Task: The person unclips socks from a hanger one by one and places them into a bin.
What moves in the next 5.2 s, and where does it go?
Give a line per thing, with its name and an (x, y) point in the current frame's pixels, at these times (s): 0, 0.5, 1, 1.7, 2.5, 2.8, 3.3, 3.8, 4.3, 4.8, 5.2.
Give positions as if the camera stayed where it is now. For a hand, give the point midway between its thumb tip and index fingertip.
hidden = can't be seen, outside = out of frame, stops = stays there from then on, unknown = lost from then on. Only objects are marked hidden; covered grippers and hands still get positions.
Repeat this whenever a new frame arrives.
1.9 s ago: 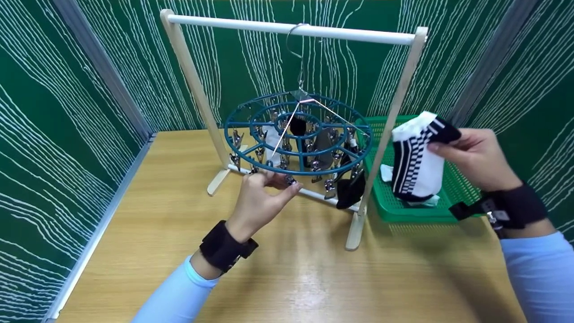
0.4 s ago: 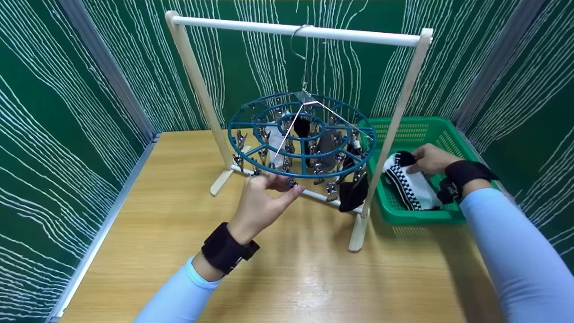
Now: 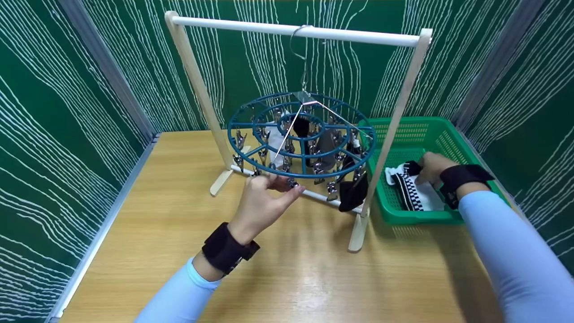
left hand: (310, 185) (310, 185) (310, 184) (308, 184) (309, 187) (306, 191) (313, 172) (290, 163) (273, 158) (265, 154) (279, 171)
right hand: (430, 172) (430, 171) (422, 142) (405, 144) (366, 163) (364, 163) (356, 168) (352, 167) (365, 157) (364, 165) (360, 166)

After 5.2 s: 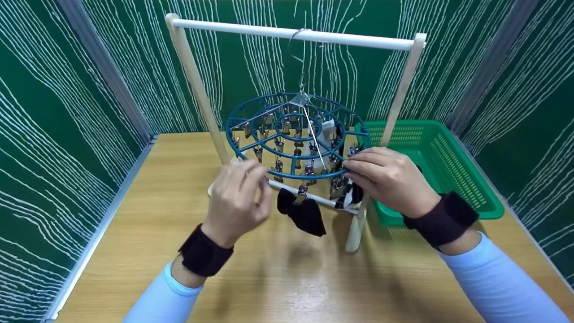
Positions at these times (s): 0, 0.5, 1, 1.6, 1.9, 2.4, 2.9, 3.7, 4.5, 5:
plain black sock: (302, 213) (302, 213) (302, 213) (302, 213) (302, 213) (302, 213) (310, 210) (310, 214) (314, 223) (334, 219)
left hand: (277, 173) (311, 194) (316, 191) (314, 191) (313, 192) (312, 195) (314, 191) (313, 188) (309, 187) (307, 186)
right hand: (357, 169) (355, 168) (355, 170) (358, 171) (356, 197) (333, 210) (324, 211) (323, 216) (336, 231) (357, 226)

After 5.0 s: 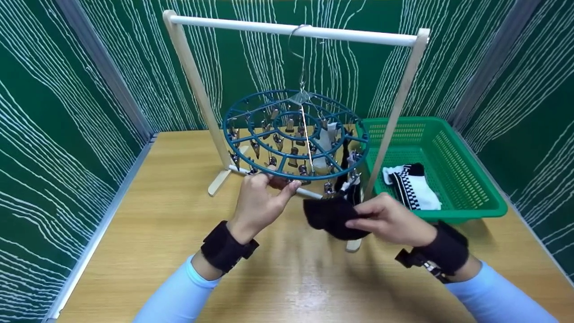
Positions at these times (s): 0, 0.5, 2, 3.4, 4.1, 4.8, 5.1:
plain black sock: (335, 217) (364, 191) (412, 152) hidden (418, 179) stops
right hand: (358, 224) (389, 195) (425, 147) unknown

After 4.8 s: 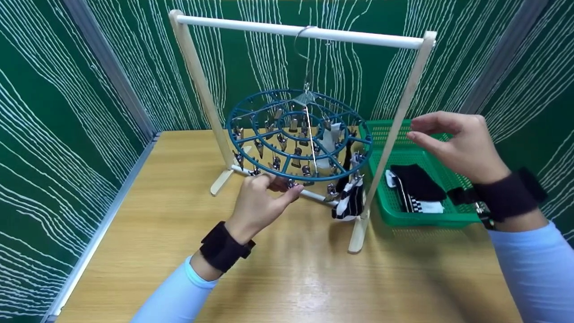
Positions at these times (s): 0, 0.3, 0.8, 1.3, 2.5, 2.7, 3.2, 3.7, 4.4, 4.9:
left hand: (309, 187) (309, 188) (306, 190) (315, 190) (310, 172) (305, 170) (289, 163) (285, 164) (314, 197) (320, 193)
right hand: (422, 131) (408, 146) (368, 166) (365, 166) (342, 175) (347, 170) (355, 166) (349, 170) stops

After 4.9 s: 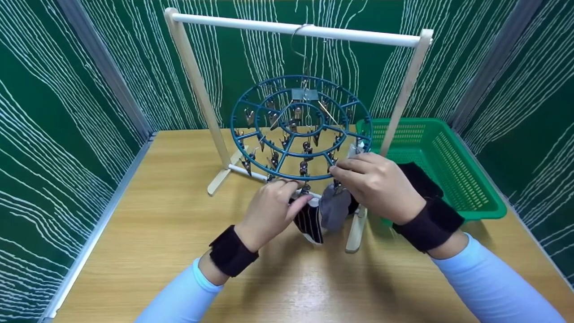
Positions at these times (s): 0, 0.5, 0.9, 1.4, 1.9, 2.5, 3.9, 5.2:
black sock with thin white stripes: (308, 222) (308, 222) (308, 222) (308, 222) (308, 222) (311, 215) (333, 246) (407, 178)
right hand: (346, 171) (345, 172) (354, 172) (341, 217) (331, 210) (326, 220) (342, 231) (418, 160)

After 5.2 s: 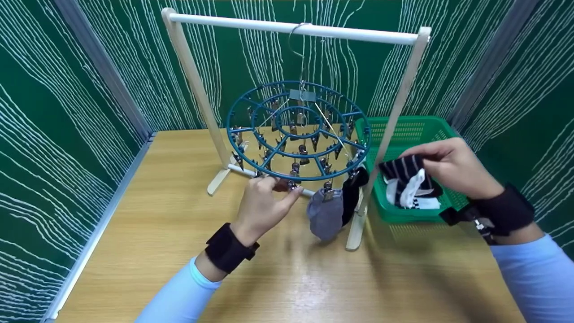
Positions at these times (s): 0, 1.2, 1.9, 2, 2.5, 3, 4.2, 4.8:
black sock with thin white stripes: (406, 177) (411, 176) (414, 178) (414, 178) (422, 179) stops
right hand: (417, 158) (421, 159) (428, 172) (429, 171) (427, 159) (419, 140) (364, 165) (362, 165)

